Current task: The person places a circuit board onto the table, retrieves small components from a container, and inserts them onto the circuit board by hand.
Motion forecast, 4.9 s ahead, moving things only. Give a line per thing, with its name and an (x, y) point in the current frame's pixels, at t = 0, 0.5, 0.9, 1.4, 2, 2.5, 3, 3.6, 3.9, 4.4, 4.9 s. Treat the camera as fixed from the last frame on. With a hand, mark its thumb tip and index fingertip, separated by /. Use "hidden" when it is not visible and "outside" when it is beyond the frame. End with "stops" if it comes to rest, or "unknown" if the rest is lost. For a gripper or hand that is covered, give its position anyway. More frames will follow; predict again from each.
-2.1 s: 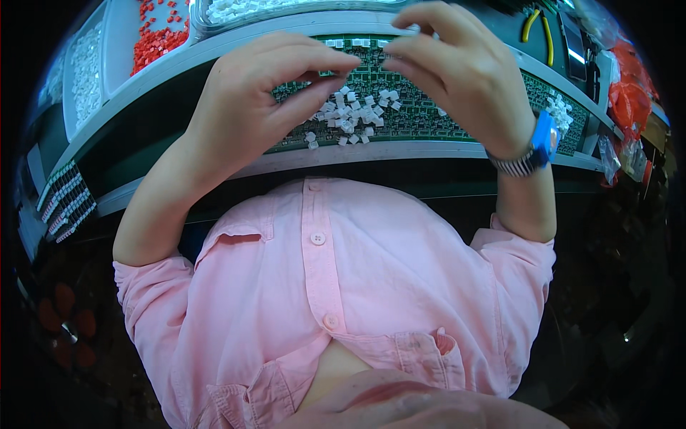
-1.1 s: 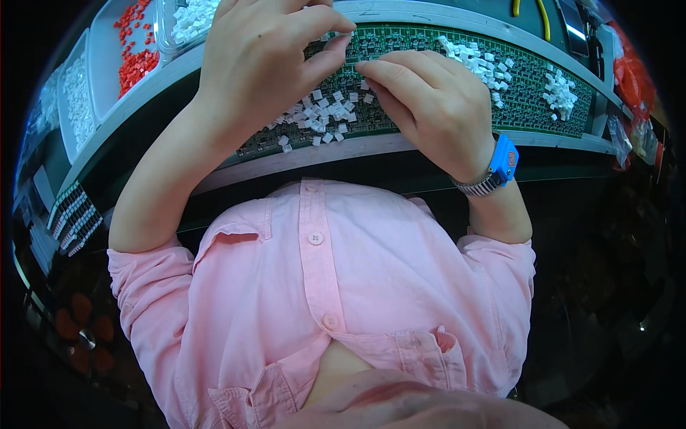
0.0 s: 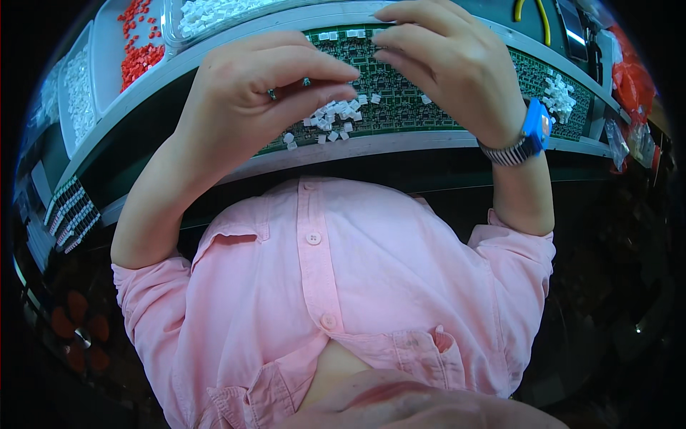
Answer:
small white connector: (352, 84) (395, 41) (393, 42) (383, 39) (382, 37) (389, 32) stops
small white connector: hidden hidden (393, 96) (407, 31) (407, 27) (406, 30) stops
small white connector: hidden hidden hidden hidden hidden hidden hidden (434, 54) (434, 37) (417, 33) (417, 35)
left hand: (323, 95)/(335, 80) (388, 43)/(394, 34) (378, 44)/(379, 37) (360, 51)/(365, 39) (354, 48)/(377, 30) (366, 44)/(384, 25) (364, 41)/(371, 28) (335, 108)/(369, 72) (334, 117)/(370, 80) (319, 138)/(340, 115) (305, 140)/(326, 118)
right hand: (394, 48)/(373, 24) (380, 120)/(388, 113) (397, 111)/(403, 103) (431, 44)/(421, 23) (420, 34)/(407, 9) (419, 36)/(406, 11) (417, 32)/(407, 12) (432, 66)/(431, 50) (439, 54)/(441, 35) (428, 41)/(420, 23) (428, 40)/(421, 25)

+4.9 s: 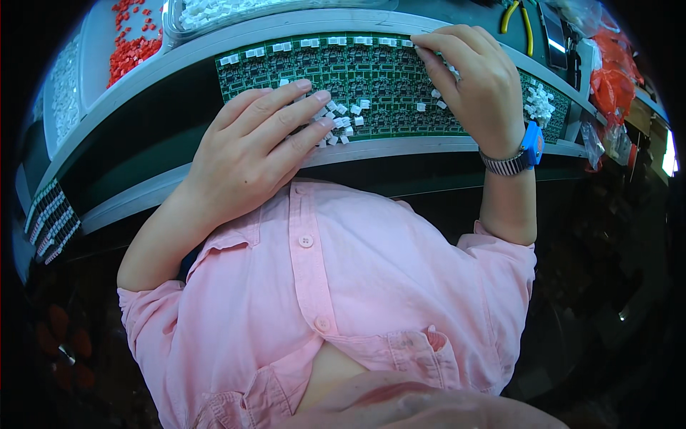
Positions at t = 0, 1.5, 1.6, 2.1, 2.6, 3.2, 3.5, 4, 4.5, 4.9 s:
small white connector: hidden hidden (260, 93) (234, 91) (231, 96) stops
small white connector: hidden hidden (252, 138) (227, 141) (206, 117) (241, 95) stops
small white connector: hidden hidden hidden hidden hidden (273, 93) (271, 90) (274, 89) (258, 85) (259, 90)
left hand: (300, 143)/(323, 122) (249, 139)/(246, 125) (248, 143)/(247, 127) (218, 149)/(226, 133) (205, 131)/(211, 113) (237, 93)/(229, 89) (240, 96)/(231, 95) (243, 102)/(231, 93) (253, 141)/(257, 127) (238, 122)/(240, 109)
right hand: (425, 51)/(419, 36) (309, 77)/(292, 59) (286, 97)/(267, 87) (258, 86)/(231, 75) (284, 115)/(259, 106) (288, 100)/(276, 87) (288, 97)/(274, 83) (289, 96)/(278, 81) (276, 83)/(242, 68) (282, 91)/(261, 81)

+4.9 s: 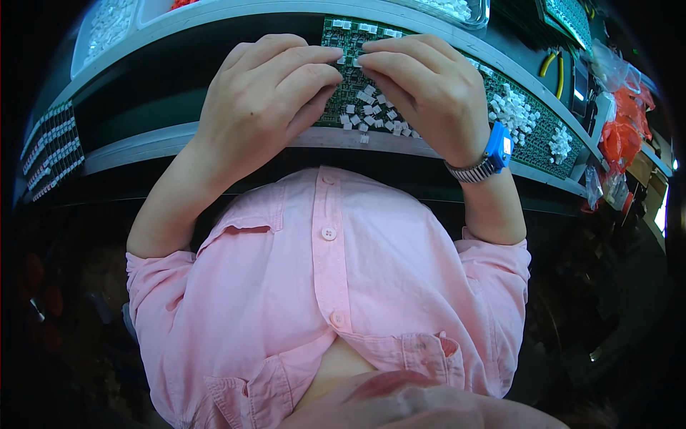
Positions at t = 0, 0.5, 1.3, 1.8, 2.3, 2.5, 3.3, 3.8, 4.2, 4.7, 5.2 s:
small white connector: (338, 83) (364, 55) (366, 62) (366, 62) (366, 62) (366, 62) (366, 62) (366, 62) hidden hidden hidden
small white connector: hidden hidden (406, 71) (383, 63) (379, 63) (382, 65) (382, 65) (382, 65) (382, 65) hidden hidden
small white connector: hidden hidden hidden hidden (349, 83) (363, 76) (379, 70) (388, 66) (388, 66) hidden hidden
small white connector: hidden hidden hidden hidden hidden hidden (425, 68) (401, 66) (396, 71) hidden hidden
small white connector: hidden hidden hidden hidden hidden hidden hidden hidden (357, 95) (414, 71) (408, 75)
left hand: (314, 87)/(329, 73) (351, 75)/(353, 62) (340, 96)/(360, 79) (342, 98)/(353, 88) (325, 86)/(353, 75) (335, 81)/(360, 69) (386, 103)/(402, 88) (358, 107)/(378, 95) (346, 91)/(379, 77) (400, 75)/(415, 65) (402, 77)/(408, 69)
right hand: (370, 72)/(360, 55) (383, 95)/(384, 83) (409, 84)/(405, 66) (388, 67)/(376, 49) (384, 70)/(375, 55) (397, 92)/(398, 75) (429, 78)/(425, 57) (412, 78)/(394, 51) (412, 86)/(406, 68) (410, 106)/(420, 99) (435, 91)/(434, 73)

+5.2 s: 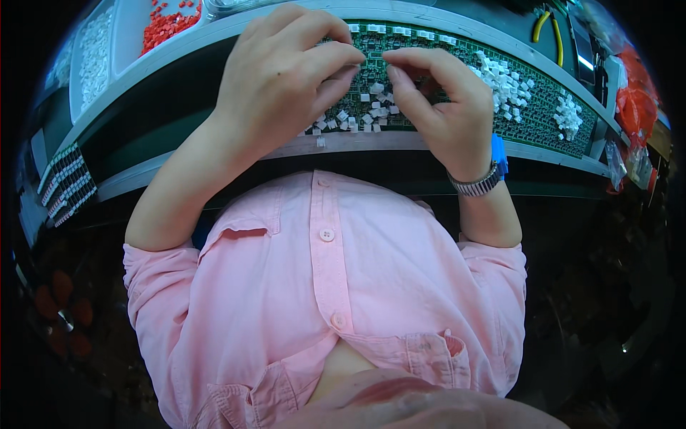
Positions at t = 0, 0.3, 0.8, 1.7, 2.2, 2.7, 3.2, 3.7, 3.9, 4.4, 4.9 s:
small white connector: (388, 61) (391, 60) (396, 57) (374, 59) (374, 62) (374, 62) (374, 62) hidden hidden hidden hidden
small white connector: hidden hidden hidden (334, 96) (365, 59) (380, 64) (380, 63) hidden hidden hidden hidden
small white connector: hidden hidden hidden hidden hidden (415, 68) (400, 60) stops
small white connector: hidden hidden hidden hidden hidden hidden hidden (360, 85) (390, 62) (402, 65) (407, 65)
left hand: (351, 70)/(353, 61) (341, 71)/(352, 53) (358, 95)/(376, 74) (319, 95)/(350, 81) (336, 62)/(367, 46) (373, 65)/(373, 54) (339, 104)/(361, 90) (335, 92)/(367, 76) (364, 75)/(393, 57) (387, 71)/(391, 63) (367, 98)/(392, 87)
right hand: (393, 76)/(387, 57) (399, 68)/(390, 48) (400, 67)/(392, 49) (379, 66)/(365, 42) (382, 99)/(382, 87) (416, 74)/(412, 55) (408, 69)/(397, 44) (403, 93)/(394, 77) (397, 108)/(390, 95) (413, 128)/(407, 108) (435, 91)/(435, 76)

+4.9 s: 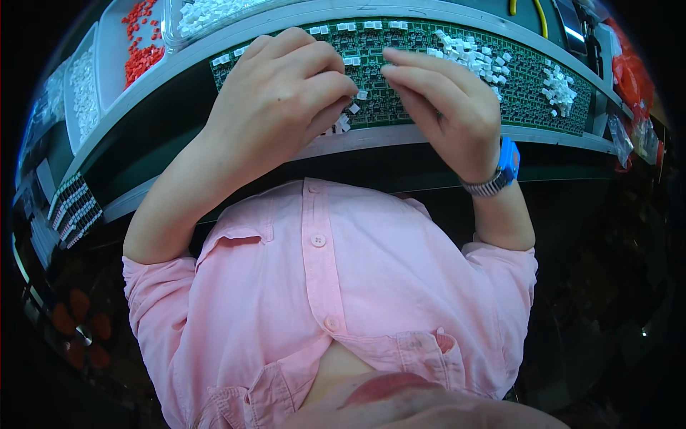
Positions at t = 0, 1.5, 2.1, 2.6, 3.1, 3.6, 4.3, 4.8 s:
small white connector: hidden hidden (450, 62) (396, 54) (396, 58) (399, 59) hidden hidden
small white connector: hidden hidden hidden (361, 37) (359, 53) (375, 55) (403, 61) hidden
left hand: (329, 101)/(349, 87) (366, 72)/(373, 58) (413, 53)/(414, 47) (334, 59)/(339, 44) (323, 65)/(352, 49) (340, 58)/(363, 43) (386, 68)/(392, 55) (263, 146)/(277, 127)
right hand: (395, 82)/(387, 67) (406, 121)/(400, 102) (452, 74)/(454, 58) (403, 61)/(389, 41) (416, 67)/(395, 43) (372, 120)/(362, 105) (389, 139)/(384, 125) (319, 114)/(296, 101)

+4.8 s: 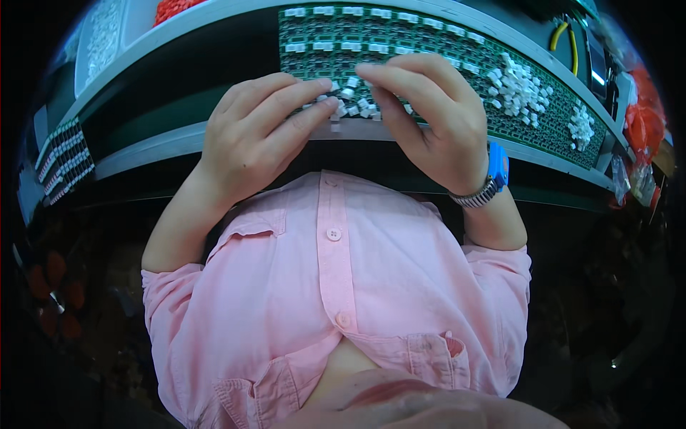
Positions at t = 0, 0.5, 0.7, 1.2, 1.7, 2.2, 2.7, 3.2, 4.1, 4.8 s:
small white connector: hidden (331, 85) (304, 81) (290, 81) (291, 80) (292, 82) (293, 84) (293, 84) (293, 84) hidden
small white connector: hidden hidden (273, 97) (252, 96) (252, 92) (267, 97) (282, 90) (311, 86) (301, 84) hidden
small white connector: hidden hidden hidden hidden hidden hidden hidden (331, 96) (328, 78) (363, 83)
small white connector: hidden hidden hidden hidden hidden hidden hidden hidden (288, 100) (349, 85)
left hand: (302, 118)/(327, 100) (295, 95)/(307, 80) (255, 109)/(267, 93) (243, 109)/(253, 86) (251, 102)/(267, 66) (253, 114)/(259, 89) (270, 103)/(273, 84) (297, 91)/(306, 73) (279, 113)/(290, 89) (319, 95)/(346, 76)
right hand: (378, 97)/(364, 78) (347, 83)/(330, 67) (324, 84)/(295, 70) (318, 87)/(285, 74) (324, 91)/(293, 76) (313, 92)/(301, 82) (340, 102)/(329, 81) (340, 102)/(335, 88) (345, 86)/(329, 72) (372, 94)/(369, 82)

